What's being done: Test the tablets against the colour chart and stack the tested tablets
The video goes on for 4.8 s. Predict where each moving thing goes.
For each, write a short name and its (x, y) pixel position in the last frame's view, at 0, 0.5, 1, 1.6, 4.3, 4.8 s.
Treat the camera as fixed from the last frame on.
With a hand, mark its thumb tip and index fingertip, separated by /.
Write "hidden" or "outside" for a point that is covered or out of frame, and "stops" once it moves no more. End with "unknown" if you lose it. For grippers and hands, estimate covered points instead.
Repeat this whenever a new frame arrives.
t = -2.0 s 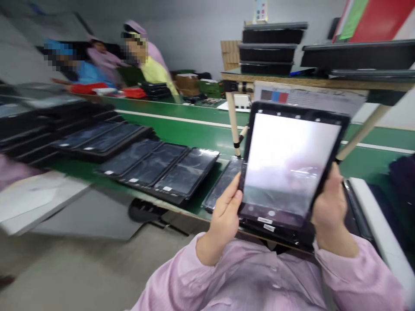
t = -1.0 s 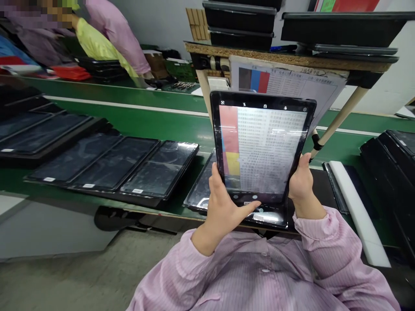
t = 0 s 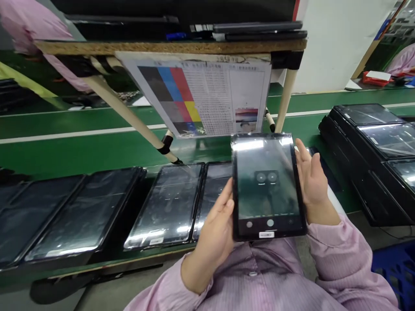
black tablet with white label: (267, 186) (278, 191) (276, 189) (276, 189) hidden hidden
left hand: (231, 197)/(231, 180) (237, 207)/(241, 183) (208, 202)/(212, 190) (162, 211)/(171, 201) unknown
right hand: (316, 150)/(291, 137) (294, 173)/(286, 159) (293, 191)/(278, 175) (240, 201)/(237, 196) unknown

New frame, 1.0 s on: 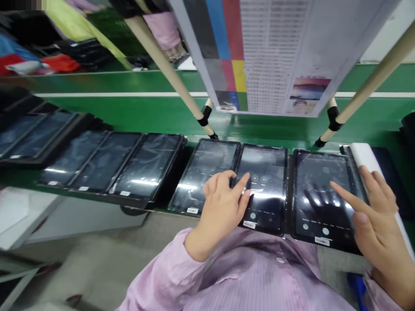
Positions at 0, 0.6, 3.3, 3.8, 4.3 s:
left hand: (240, 188)/(245, 175) (198, 186)/(205, 176) unknown
right hand: (353, 211)/(337, 184) (274, 198)/(269, 189) unknown

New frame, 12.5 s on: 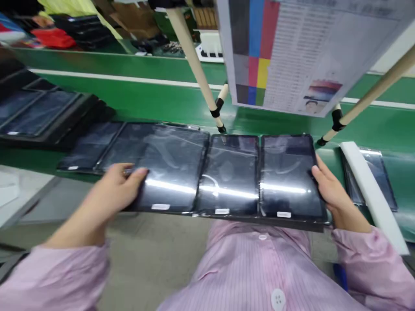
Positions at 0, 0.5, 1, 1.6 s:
black tablet with white label: (172, 168) (219, 174) (224, 170) (224, 170)
black tablet with white label: (230, 175) (256, 179) stops
black tablet with white label: (290, 175) (305, 184) stops
black foam tray: (233, 220) (266, 218) (262, 216) (262, 216)
right hand: (308, 165)/(308, 152) (316, 168)/(321, 158) (319, 169)/(322, 160) (333, 167)/(328, 162)

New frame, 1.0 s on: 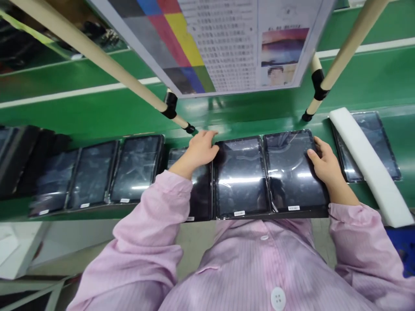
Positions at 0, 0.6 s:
left hand: (221, 147)/(223, 135) (261, 142)/(261, 135)
right hand: (307, 150)/(311, 137) (321, 146)/(317, 139)

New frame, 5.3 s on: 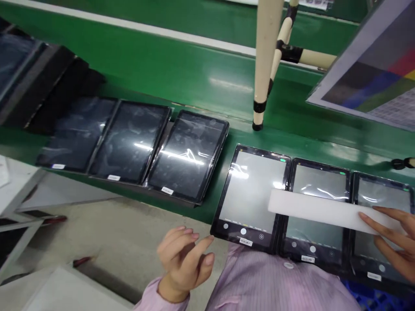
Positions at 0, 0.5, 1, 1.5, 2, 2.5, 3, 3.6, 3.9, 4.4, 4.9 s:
black tablet with white label: (253, 197) (253, 197) (253, 197) (253, 197) (253, 197) (253, 197) (253, 197) (253, 197) (253, 197) (256, 218) outside
white foam strip: hidden (350, 216) (400, 235) (414, 242) outside outside outside stops
left hand: (204, 250)/(215, 233) (272, 256)/(281, 251) (305, 266)/(312, 255) (368, 279)/(375, 272) (352, 280)/(361, 269) (302, 271)/(307, 257) (315, 279)/(318, 256) (245, 239)/(247, 220) (222, 199)/(214, 179) (237, 238)/(228, 191) outside/(283, 208)

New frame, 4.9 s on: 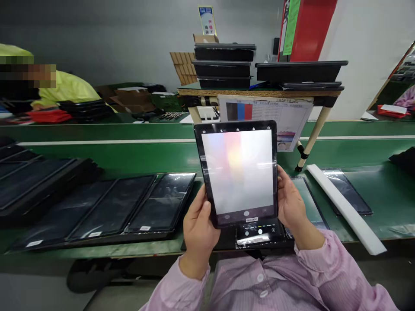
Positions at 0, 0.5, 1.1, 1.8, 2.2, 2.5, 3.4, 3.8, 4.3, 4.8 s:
black tablet with white label: (239, 173) (252, 175) (249, 178) (208, 212) stops
black tablet with white label: (257, 234) (257, 234) (257, 234) (257, 234) (257, 234) (257, 204) (255, 173) (253, 178) (252, 175) (254, 187)
left hand: (209, 200)/(205, 182) (253, 215)/(209, 184) (219, 203)/(210, 182) (180, 219)/(178, 208) (191, 222)/(192, 218) (229, 257)/(238, 262) (217, 217)/(197, 192) (250, 219)/(209, 186) (256, 216)/(211, 186) (218, 205)/(208, 188)
right hand: (284, 177)/(269, 168) (286, 178)/(266, 181) (284, 180)/(264, 179) (264, 175)/(263, 157) (265, 175)/(267, 181) (272, 169)/(268, 174) (295, 176)/(284, 152) (289, 167)/(263, 170) (290, 166)/(262, 167) (290, 181)/(287, 149)

